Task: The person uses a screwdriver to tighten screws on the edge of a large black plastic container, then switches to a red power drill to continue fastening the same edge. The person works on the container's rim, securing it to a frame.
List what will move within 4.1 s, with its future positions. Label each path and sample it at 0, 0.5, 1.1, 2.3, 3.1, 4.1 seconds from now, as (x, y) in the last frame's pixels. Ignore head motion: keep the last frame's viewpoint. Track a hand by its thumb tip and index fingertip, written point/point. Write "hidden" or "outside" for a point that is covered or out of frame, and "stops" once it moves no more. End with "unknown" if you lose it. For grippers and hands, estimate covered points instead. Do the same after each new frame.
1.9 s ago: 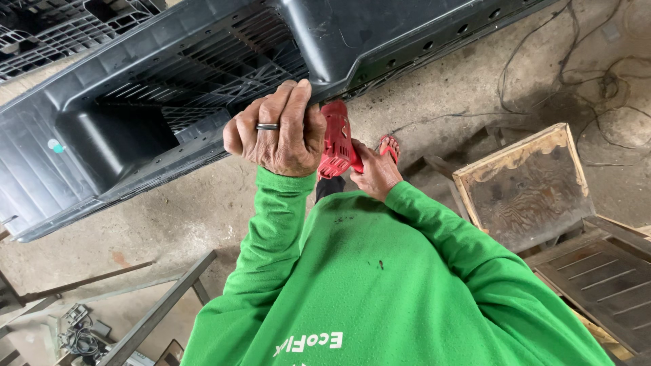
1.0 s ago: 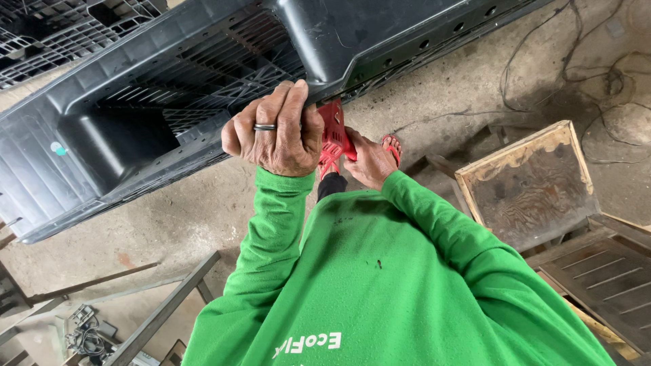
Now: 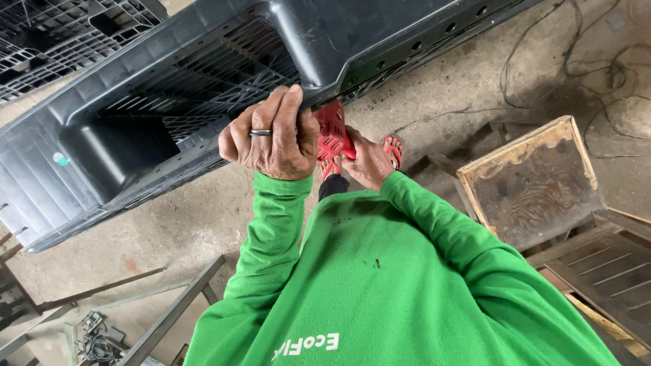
red heat gun: (331, 127) (332, 125) (329, 122) (335, 144) (346, 137) outside
left hand: (306, 101)/(295, 86) (305, 101)/(295, 86) (307, 107)/(294, 87) (289, 195)/(291, 184) (335, 194)/(336, 182) (443, 128)/(437, 116)
right hand: (343, 155)/(344, 125) (348, 153)/(347, 123) (335, 154)/(341, 123) (335, 181)/(339, 166) (358, 175)/(362, 151) outside

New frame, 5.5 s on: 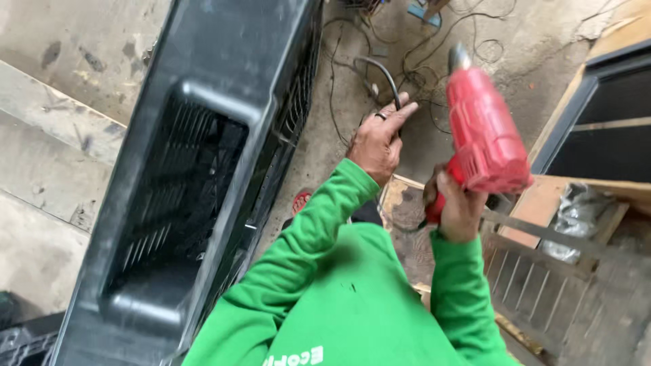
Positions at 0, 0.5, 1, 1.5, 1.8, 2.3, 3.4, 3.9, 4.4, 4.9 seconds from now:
red heat gun: (482, 130) outside outside outside outside outside outside stops
green-handled soldering iron: hidden hidden hidden outside outside outside outside (396, 44) outside outside
left hand: (392, 137)/(412, 104) (437, 4)/outside outside outside outside outside (444, 31)/(411, 40) (424, 97)/(390, 95) outside outside
right hand: (443, 174)/(449, 159) outside outside outside outside outside outside (417, 110)/(380, 102) outside outside

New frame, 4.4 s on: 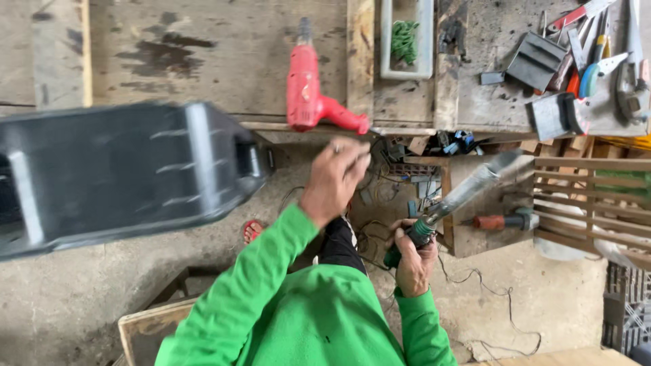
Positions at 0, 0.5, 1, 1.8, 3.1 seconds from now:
green-handled soldering iron: (444, 208) (480, 138) (464, 121) (454, 94) (163, 281)
crumpled green rag: (404, 43) (409, 29) (415, 14) (422, 28) (140, 290)
left hand: (367, 165)/(366, 151) (403, 43)/(400, 33) outside (416, 3)/(413, 25) (120, 291)/(135, 276)
right hand: (399, 231)/(401, 222) (444, 178)/(446, 170) (437, 167)/(439, 159) (432, 149)/(436, 146) (211, 270)/(202, 256)

